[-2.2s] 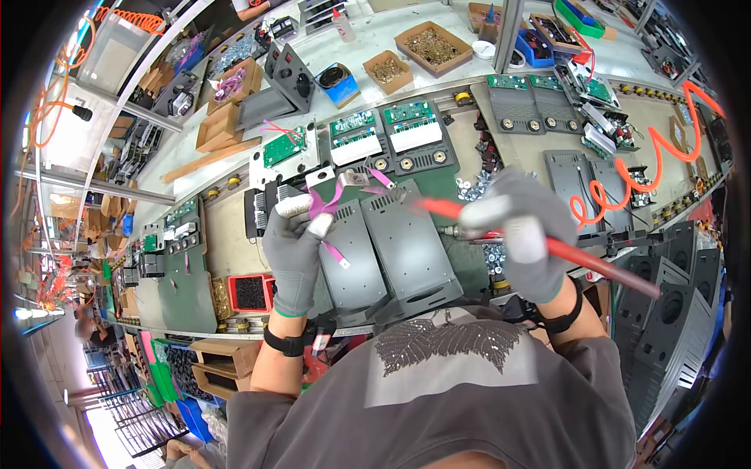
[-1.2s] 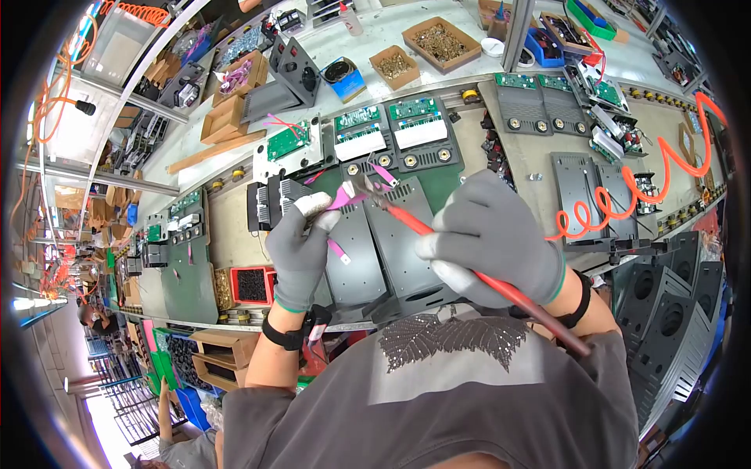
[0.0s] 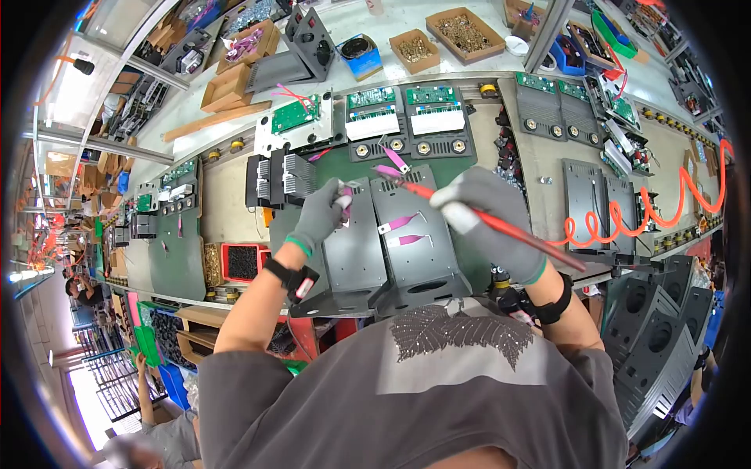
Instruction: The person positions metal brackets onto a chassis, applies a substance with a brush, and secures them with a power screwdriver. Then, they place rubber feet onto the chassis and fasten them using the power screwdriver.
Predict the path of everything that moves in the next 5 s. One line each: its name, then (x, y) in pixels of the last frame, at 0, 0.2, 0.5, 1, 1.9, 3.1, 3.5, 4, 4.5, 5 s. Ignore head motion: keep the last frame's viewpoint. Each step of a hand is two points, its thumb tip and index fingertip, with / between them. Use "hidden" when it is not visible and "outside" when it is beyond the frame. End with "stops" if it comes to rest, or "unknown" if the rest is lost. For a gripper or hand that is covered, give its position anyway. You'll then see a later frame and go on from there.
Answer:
red-handled brush: (481, 218) (442, 241) (421, 258) (392, 264) (335, 43) (370, 27) stops
metal bracket with pink sleeve: (410, 239) (410, 239) (410, 239) (410, 239) (410, 239) (410, 239) (426, 240) (408, 222) (570, 177) (570, 168)
metal bracket with pink sleeve: (399, 223) (399, 223) (399, 223) (399, 223) (399, 223) (412, 223) (422, 227) (400, 217) (557, 179) (567, 128)
metal bracket with pink sleeve: (345, 205) (342, 192) (325, 200) (292, 210) (231, 197) hidden hidden hidden hidden hidden
left hand: (349, 202)/(344, 198) (341, 197)/(340, 193) (321, 210)/(320, 200) (287, 218)/(286, 210) (233, 203)/(234, 204) (401, 237)/(405, 216) (423, 239)/(429, 214) (411, 229)/(407, 219) (572, 186)/(560, 184) (578, 128)/(574, 115)
right hand: (450, 212)/(443, 201) (410, 240)/(408, 230) (396, 259)/(390, 250) (363, 262)/(353, 255) (336, 46)/(332, 33) (516, 58)/(511, 58) (562, 166)/(561, 156) (573, 155)/(569, 151) (601, 167)/(602, 163) (623, 140)/(619, 135)

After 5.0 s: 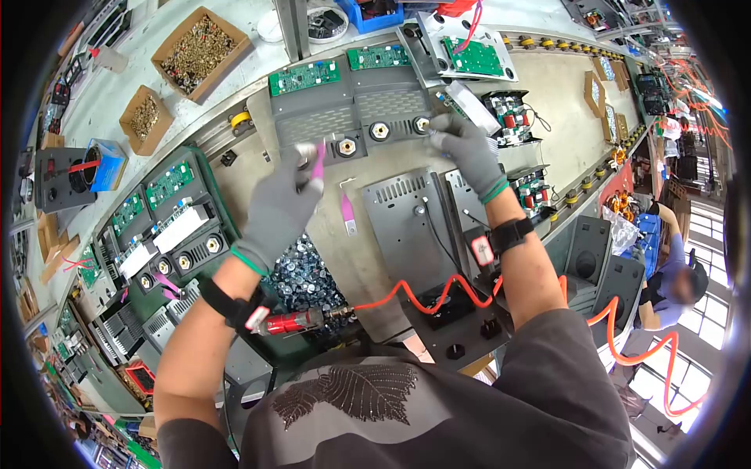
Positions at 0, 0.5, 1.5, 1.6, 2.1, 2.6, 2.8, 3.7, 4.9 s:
metal bracket with pink sleeve: (347, 209) (347, 209) (347, 209) (347, 209) (347, 209) (347, 209) (347, 209) (348, 204) (340, 138)
metal bracket with pink sleeve: (318, 164) (372, 100) (429, 102) (433, 104) (435, 104) (432, 104) stops
left hand: (316, 182)/(311, 153) (358, 87)/(381, 92) (430, 101)/(432, 99) (431, 105)/(433, 102) (433, 106)/(435, 101) (433, 106)/(434, 101) (431, 106)/(432, 100) (355, 216)/(339, 200) (327, 136)/(336, 133)
right hand: (437, 138)/(431, 128) (460, 91)/(456, 79) (431, 124)/(431, 119) (427, 125)/(431, 121) (423, 127)/(435, 121) (423, 131)/(436, 120) (422, 133)/(434, 120) (422, 218)/(415, 200) (354, 146)/(352, 137)

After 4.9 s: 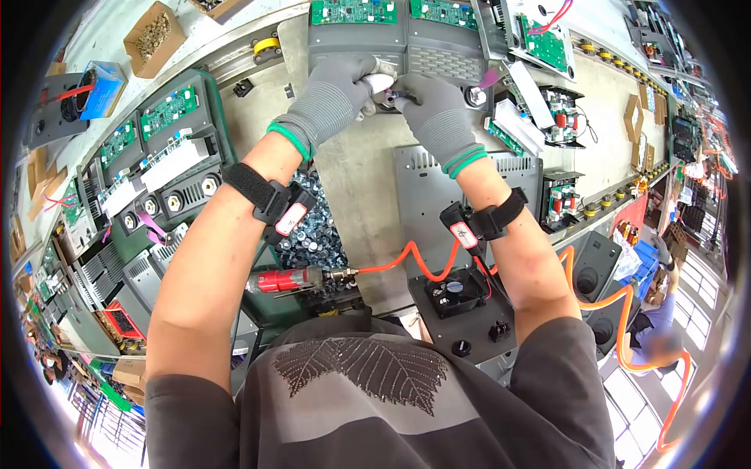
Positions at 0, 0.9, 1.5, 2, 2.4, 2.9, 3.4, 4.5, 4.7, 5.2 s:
metal bracket with pink sleeve: (385, 87) (380, 85) (375, 85) (372, 82) (371, 85) (370, 86) (370, 89) (410, 189) stops
red pneumatic screwdriver: (285, 280) (285, 280) (285, 280) (285, 280) (285, 280) (285, 280) (285, 280) (285, 280) (285, 280) (242, 260)
beige conveyor pallet: (434, 152) (434, 152) (434, 152) (434, 152) (434, 152) (434, 152) (434, 152) (437, 126) (462, 114) (538, 107)
left hand: (373, 81)/(381, 80) (383, 82)/(393, 80) (364, 80)/(390, 66) (362, 74)/(392, 64) (361, 78)/(387, 64) (371, 83)/(387, 68) (380, 85)/(388, 73) (223, 229)/(223, 198) (202, 284)/(199, 254) (246, 272)/(250, 249)
right hand: (398, 100)/(398, 89) (395, 100)/(396, 91) (389, 102)/(394, 96) (388, 102)/(401, 98) (390, 107)/(406, 104) (385, 113)/(403, 104) (379, 126)/(406, 116) (340, 202)/(339, 194) (351, 193)/(356, 181) (173, 304)/(171, 284)

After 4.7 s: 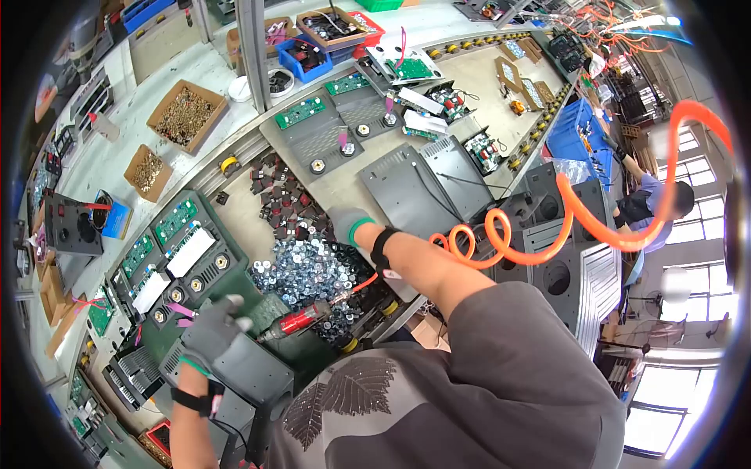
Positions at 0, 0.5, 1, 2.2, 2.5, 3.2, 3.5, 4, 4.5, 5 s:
red pneumatic screwdriver: (298, 319) (264, 308) (231, 295) (225, 314) (238, 303) (252, 285) (242, 307) (244, 362) (244, 340) (322, 270)
orange coiled air hose: (552, 229) (465, 327) outside (230, 145) (263, 75) (215, 92) (181, 143) (308, 248) hidden (454, 403)
beige conveyor pallet: (387, 152) (436, 115) (436, 115) (436, 115) (436, 115) (455, 111) (472, 101) (496, 84) stops
left hand: (245, 324)/(236, 303) (280, 331)/(276, 310) (243, 315)/(233, 305) (229, 345)/(217, 325) (236, 332)/(229, 312) (253, 321)/(242, 300) (252, 336)/(233, 320) (249, 380)/(231, 360) (172, 457)/(147, 435) (157, 439)/(153, 427)
right hand: (336, 229)/(336, 222) (222, 337)/(218, 321) (406, 364)/(380, 335) (526, 158)/(517, 151) (515, 142)/(514, 136) (437, 181)/(441, 179) (456, 157)/(458, 158) (330, 328)/(295, 311) (271, 366)/(265, 343) (333, 298)/(341, 280)

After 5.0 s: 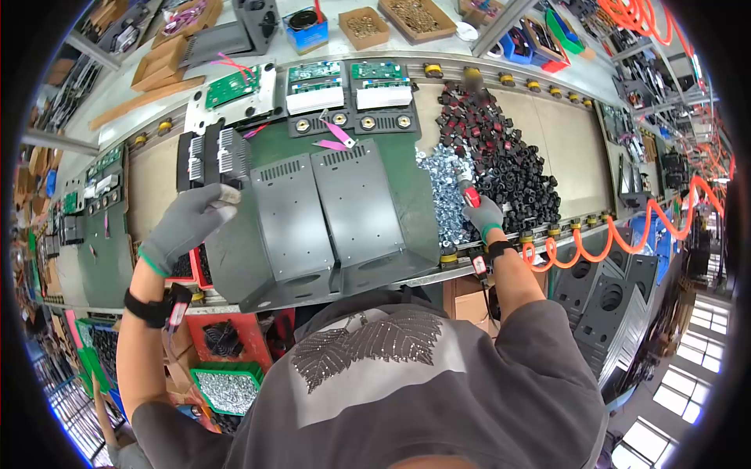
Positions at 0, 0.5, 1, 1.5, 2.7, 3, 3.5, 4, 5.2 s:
metal bracket with pink sleeve: (331, 145) (331, 145) (333, 149) (361, 122) (403, 110) (405, 110) hidden hidden (401, 105)
orange coiled air hose: (628, 234) (616, 191) stops
left hand: (228, 211)/(234, 198) (320, 142)/(321, 132) (325, 148)/(328, 140) (350, 123)/(349, 112) (396, 106)/(394, 103) (400, 107)/(398, 103) (398, 106)/(398, 103) (400, 104)/(399, 102) (357, 146)/(358, 144)
right hand: (466, 212)/(477, 204) (436, 153)/(431, 147) (434, 153)/(433, 150) (439, 152)/(436, 147) (405, 121)/(407, 117) (403, 121)/(409, 117) (408, 124)/(413, 119) (406, 126)/(410, 117) (441, 166)/(437, 159)

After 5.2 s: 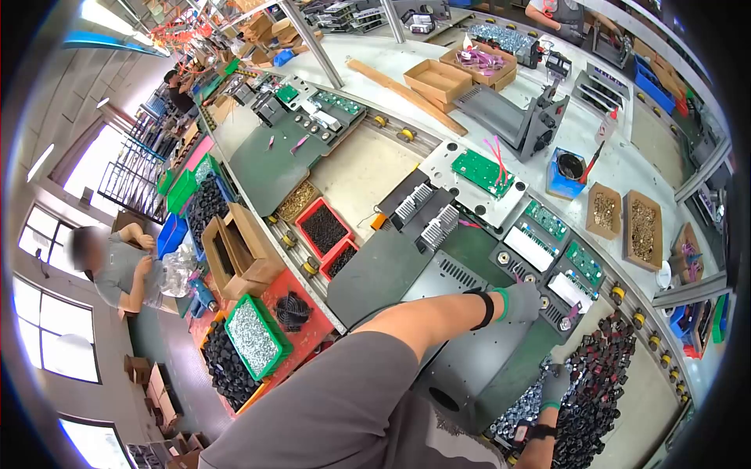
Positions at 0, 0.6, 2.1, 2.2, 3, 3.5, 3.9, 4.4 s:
red pneumatic screwdriver: hidden hidden hidden hidden hidden hidden (552, 404) (536, 457)
left hand: (521, 313)/(523, 311) (518, 276)/(538, 274) (528, 264)/(540, 264) (528, 264)/(540, 264) (531, 267)/(545, 264) (523, 285)/(530, 270) (376, 257)/(374, 255) (309, 220)/(317, 219)
right hand: (552, 373)/(555, 366) (556, 354)/(564, 345) (532, 285)/(535, 285) (531, 285)/(536, 285) (523, 292)/(534, 291) (548, 390)/(556, 390) (539, 417)/(558, 415) (537, 457)/(528, 455)

